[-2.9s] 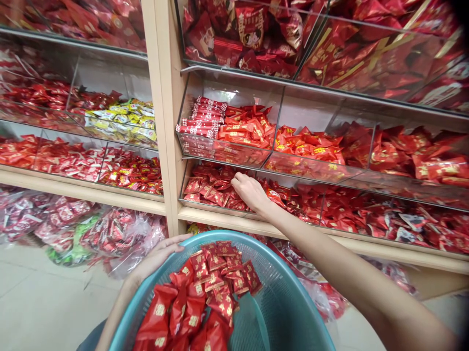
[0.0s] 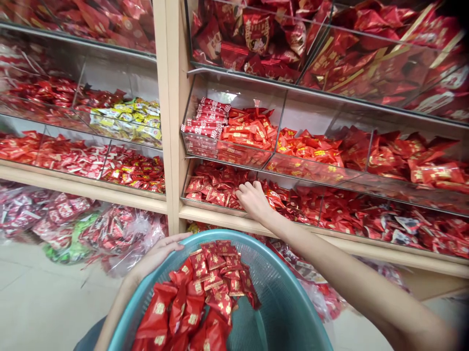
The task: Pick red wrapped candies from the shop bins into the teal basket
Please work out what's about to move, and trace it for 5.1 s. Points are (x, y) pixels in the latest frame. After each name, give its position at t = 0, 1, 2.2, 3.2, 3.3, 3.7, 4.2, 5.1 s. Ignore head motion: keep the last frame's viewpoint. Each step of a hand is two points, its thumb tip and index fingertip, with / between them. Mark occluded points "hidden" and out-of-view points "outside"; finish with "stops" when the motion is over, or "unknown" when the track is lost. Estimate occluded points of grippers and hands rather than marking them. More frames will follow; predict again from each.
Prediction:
teal plastic basket: (221, 306) (221, 308) (222, 319) (222, 316) (222, 316) (222, 317) (221, 319) (219, 327)
small red and gold wrapped candy: hidden hidden (235, 295) (233, 293) (234, 294) (249, 337) (246, 330) (236, 317)
right hand: (239, 197)/(240, 198) (243, 188)/(245, 190) (249, 288)/(250, 290) (243, 274)/(242, 283) (242, 274)/(243, 283) (249, 276)/(251, 284) outside (243, 344)/(239, 342)

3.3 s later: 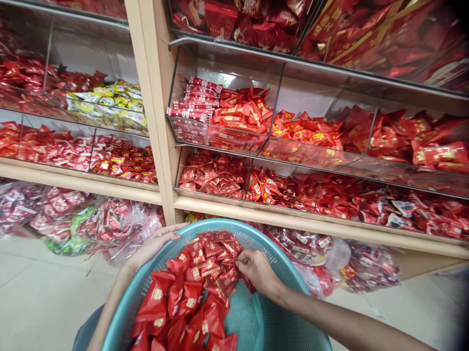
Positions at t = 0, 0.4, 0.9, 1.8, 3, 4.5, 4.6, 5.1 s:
teal plastic basket: (217, 300) (217, 302) (216, 304) (214, 311) (216, 307) stops
small red and gold wrapped candy: (229, 279) (243, 317) (241, 312) (231, 300) (246, 291) (253, 301) stops
small red and gold wrapped candy: hidden hidden hidden hidden hidden (218, 193) (216, 193) (221, 204)
right hand: (238, 260)/(238, 269) (245, 262)/(246, 270) outside (238, 324)/(235, 322) (253, 345)/(241, 320) (223, 197)/(224, 194) (222, 196)/(223, 195) (234, 212)/(234, 217)

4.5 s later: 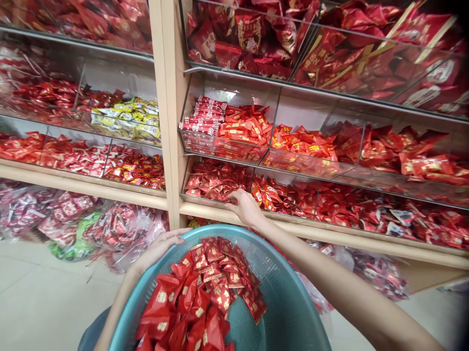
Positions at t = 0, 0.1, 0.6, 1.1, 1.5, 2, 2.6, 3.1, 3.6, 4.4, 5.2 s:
small red and gold wrapped candy: (222, 199) (221, 199) (226, 208) (251, 283) (249, 285) (249, 280) (250, 278) (249, 281) (249, 281) hidden hidden
small red and gold wrapped candy: hidden hidden hidden hidden hidden hidden hidden hidden hidden (244, 264) (238, 272)
right hand: (227, 203)/(227, 200) (226, 202)/(226, 201) (238, 216)/(237, 221) (257, 283)/(264, 289) (257, 282)/(265, 286) (253, 275)/(257, 284) (253, 262)/(255, 269) (239, 190)/(238, 190) (238, 190)/(238, 186) (252, 259)/(261, 271) (248, 274)/(253, 278)

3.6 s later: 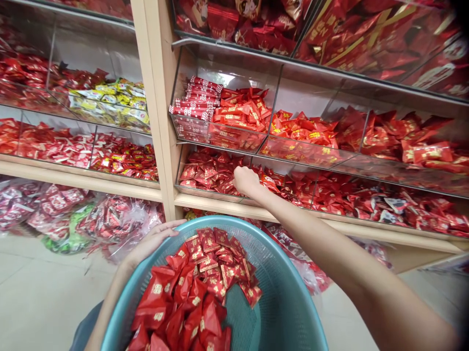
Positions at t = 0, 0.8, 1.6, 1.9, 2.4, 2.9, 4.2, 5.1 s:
teal plastic basket: (214, 298) (215, 299) (215, 298) (215, 295) (215, 289) (216, 286) (215, 287) (214, 290)
small red and gold wrapped candy: hidden (241, 255) (234, 262) (231, 262) stops
right hand: (235, 180)/(235, 177) (248, 249)/(257, 261) (245, 263)/(250, 267) (241, 258)/(244, 264) (240, 200)/(239, 202) (219, 186)/(218, 187) (230, 174)/(230, 177) (247, 198)/(245, 202)

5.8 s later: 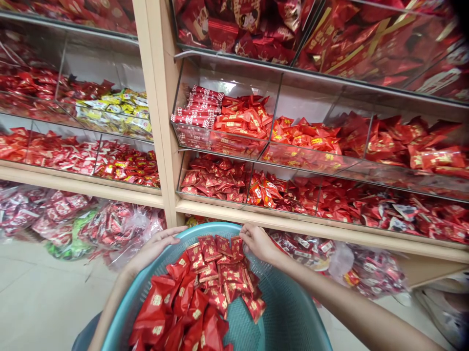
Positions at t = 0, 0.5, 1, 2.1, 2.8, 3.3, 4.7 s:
small red and gold wrapped candy: hidden hidden hidden (237, 193) (232, 234) (220, 243) hidden
right hand: (240, 234)/(240, 238) (242, 241)/(241, 241) (234, 188)/(235, 190) (241, 181)/(241, 184) (237, 227)/(240, 224) (225, 242)/(225, 241) (232, 191)/(234, 194)

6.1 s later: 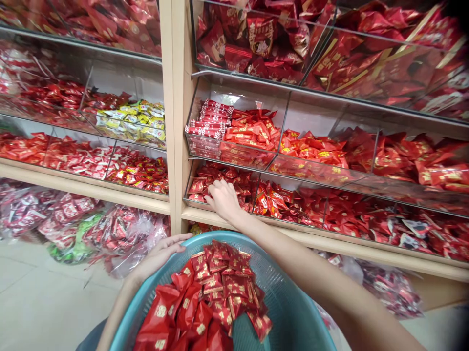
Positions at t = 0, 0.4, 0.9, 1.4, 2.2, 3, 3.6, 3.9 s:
small red and gold wrapped candy: hidden hidden (230, 196) (202, 262) (200, 266) stops
small red and gold wrapped candy: hidden hidden hidden hidden hidden hidden (222, 196) (240, 243)
right hand: (207, 197)/(211, 196) (209, 189)/(209, 191) (230, 189)/(230, 192) (201, 256)/(202, 255) (210, 270)/(214, 265) (199, 193)/(201, 193) (225, 195)/(223, 192) (252, 242)/(248, 239)

